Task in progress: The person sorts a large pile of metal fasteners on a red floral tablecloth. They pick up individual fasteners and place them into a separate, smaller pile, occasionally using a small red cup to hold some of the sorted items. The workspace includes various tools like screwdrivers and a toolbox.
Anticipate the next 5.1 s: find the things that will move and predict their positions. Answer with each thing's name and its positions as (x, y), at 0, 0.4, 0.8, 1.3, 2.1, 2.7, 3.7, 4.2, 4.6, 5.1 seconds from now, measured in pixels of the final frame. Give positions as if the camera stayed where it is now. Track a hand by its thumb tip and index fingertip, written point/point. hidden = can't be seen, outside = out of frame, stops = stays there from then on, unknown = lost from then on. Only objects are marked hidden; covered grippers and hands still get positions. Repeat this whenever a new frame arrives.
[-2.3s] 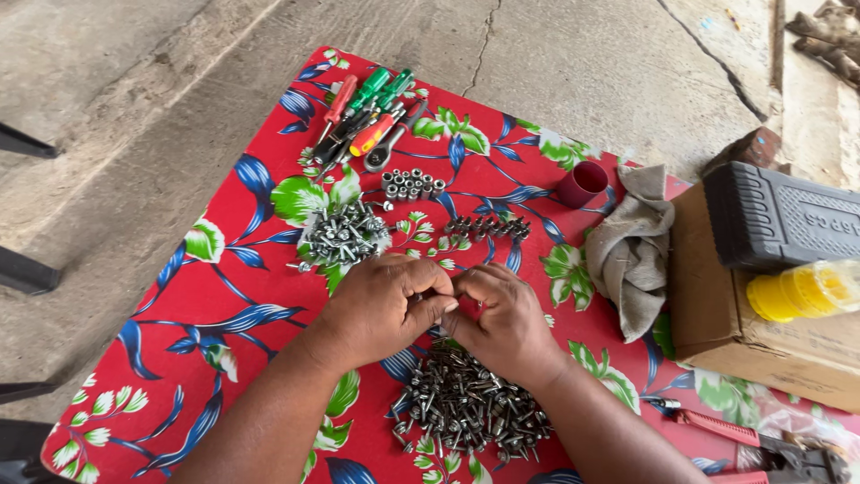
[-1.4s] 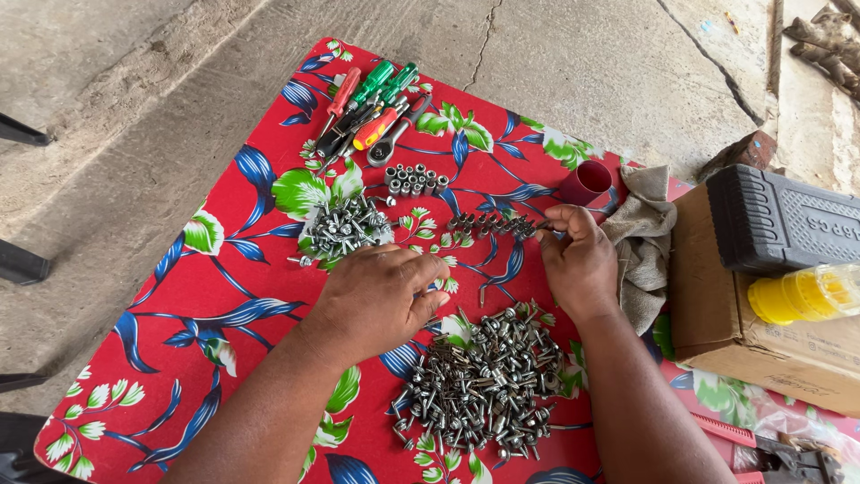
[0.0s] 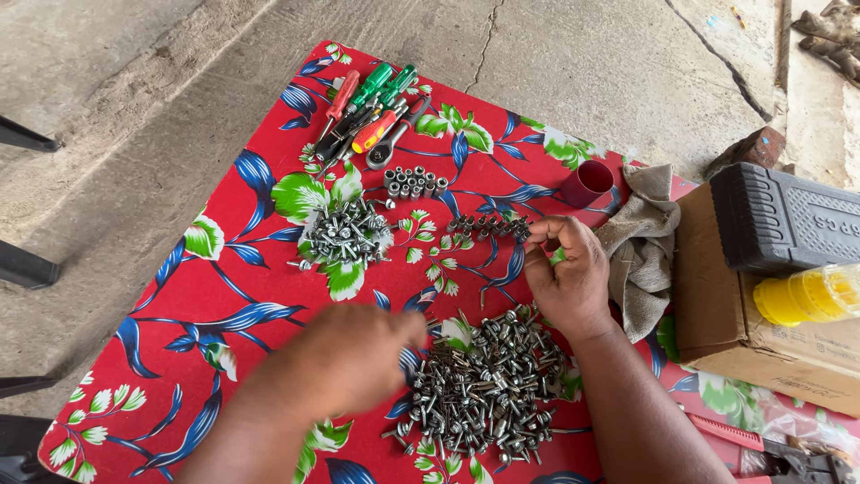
small silver screw: hidden hidden hidden hidden (419, 361) (322, 214) hidden hidden hidden hidden
left hand: (388, 361)/(413, 341) (328, 226)/(328, 209) (334, 226)/(318, 218) (340, 227)/(319, 224) (407, 379)/(425, 354) (330, 225)/(318, 192) (338, 249)/(334, 214) (420, 291)/(415, 278) (496, 415)/(515, 368) (482, 399)/(494, 370)

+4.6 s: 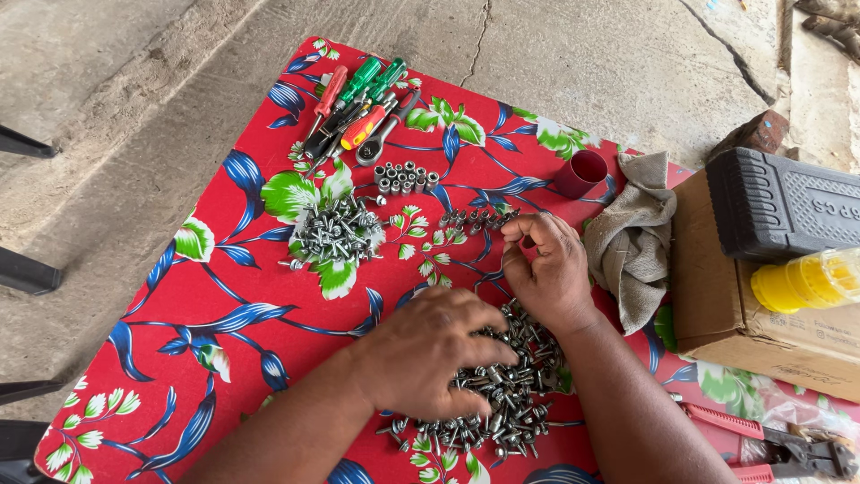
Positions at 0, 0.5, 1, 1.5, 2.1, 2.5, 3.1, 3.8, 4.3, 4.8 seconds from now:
metal bolt: hidden hidden (469, 364) (456, 275) (479, 265) (527, 227) (503, 231) hidden hidden hidden
left hand: (484, 409)/(503, 362) (471, 394)/(482, 365) (490, 376)/(491, 363) (452, 271)/(443, 272) (459, 279)/(448, 269) (456, 277)/(449, 264) (462, 286)/(449, 267) (471, 355)/(485, 324) (493, 364)/(487, 357) (493, 369)/(491, 363)
right hand: (513, 250)/(511, 233) (514, 250)/(511, 233) (514, 249)/(514, 234) (445, 307)/(468, 282) (501, 262)/(502, 259) (540, 219)/(551, 223) (507, 235)/(511, 233) (509, 234)/(521, 236) (499, 241)/(513, 244) (500, 242)/(514, 245)

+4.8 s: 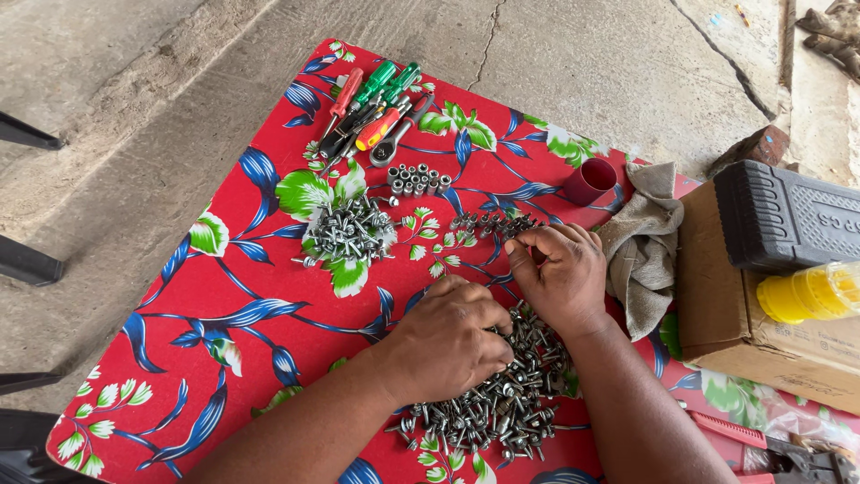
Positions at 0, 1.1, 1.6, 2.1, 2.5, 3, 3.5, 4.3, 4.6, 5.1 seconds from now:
small silver screw: hidden (390, 242) (369, 223) hidden hidden hidden hidden hidden hidden hidden
small silver screw: hidden hidden hidden hidden hidden (460, 349) (460, 353) (427, 295) (337, 226) hidden
left hand: (502, 370)/(500, 363) (404, 224)/(402, 221) (363, 217)/(362, 216) (477, 381)/(480, 354) (470, 378)/(473, 349) (456, 362)/(456, 349) (451, 358)/(452, 352) (416, 296)/(429, 281) (346, 223)/(347, 214) (365, 227)/(372, 219)
right hand: (509, 244)/(524, 248) (509, 242)/(523, 246) (507, 241)/(520, 246) (507, 242)/(520, 247) (507, 244)/(520, 248) (506, 245)/(518, 247) (505, 246)/(518, 248) (504, 247)/(515, 250) (498, 251)/(512, 252) (484, 346)/(480, 334)

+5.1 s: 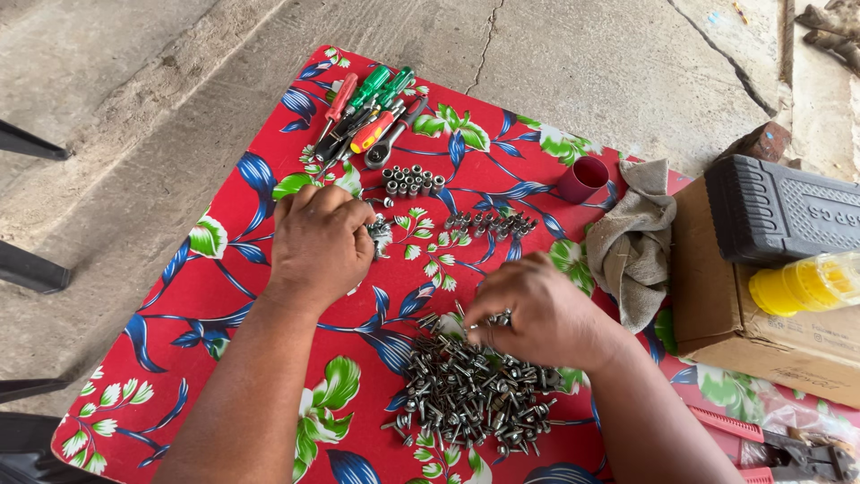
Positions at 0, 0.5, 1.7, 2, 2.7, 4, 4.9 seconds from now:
small silver screw: hidden (464, 367) (456, 289) (350, 205) hidden hidden hidden
small silver screw: hidden hidden hidden hidden (457, 304) (449, 316) (349, 220)
left hand: (359, 227)/(366, 220) (367, 232)/(376, 224) (458, 303)/(448, 282) (360, 209)/(360, 196) (358, 221)/(364, 219) (447, 324)/(439, 290) (345, 226)/(350, 217)
right hand: (476, 342)/(472, 330) (471, 370)/(472, 364) (468, 290)/(477, 284) (469, 286)/(478, 279) (465, 322)/(468, 317) (457, 322)/(458, 313) (468, 291)/(477, 284)

